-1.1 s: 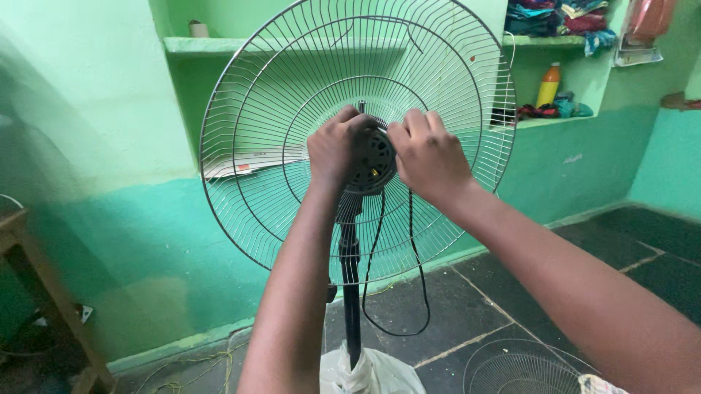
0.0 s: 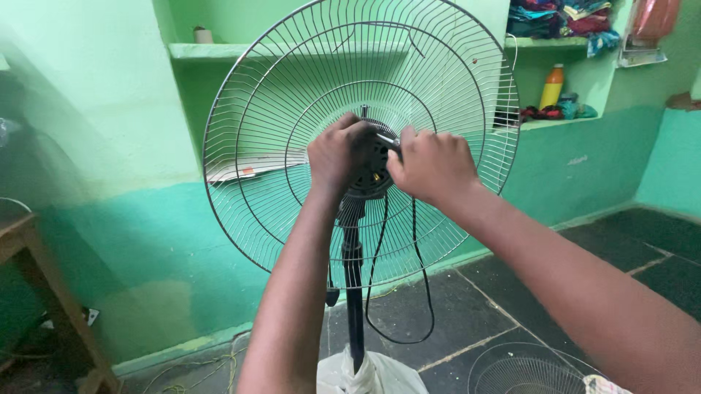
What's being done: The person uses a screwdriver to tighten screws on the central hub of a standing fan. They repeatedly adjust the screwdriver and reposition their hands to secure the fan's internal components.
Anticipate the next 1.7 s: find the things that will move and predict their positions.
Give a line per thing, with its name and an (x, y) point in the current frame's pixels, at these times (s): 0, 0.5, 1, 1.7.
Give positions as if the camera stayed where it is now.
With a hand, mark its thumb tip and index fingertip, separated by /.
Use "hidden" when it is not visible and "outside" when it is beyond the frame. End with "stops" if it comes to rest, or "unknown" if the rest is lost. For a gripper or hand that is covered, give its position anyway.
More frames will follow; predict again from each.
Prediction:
screwdriver with dark handle: (394, 143) (399, 149) (403, 155) (385, 154)
left hand: (370, 137)/(372, 130) (370, 141)/(373, 135) (374, 143)/(373, 134) (352, 178)/(347, 172)
right hand: (396, 154)/(411, 145) (399, 153)/(393, 151) (403, 166)/(412, 149) (376, 163)/(381, 172)

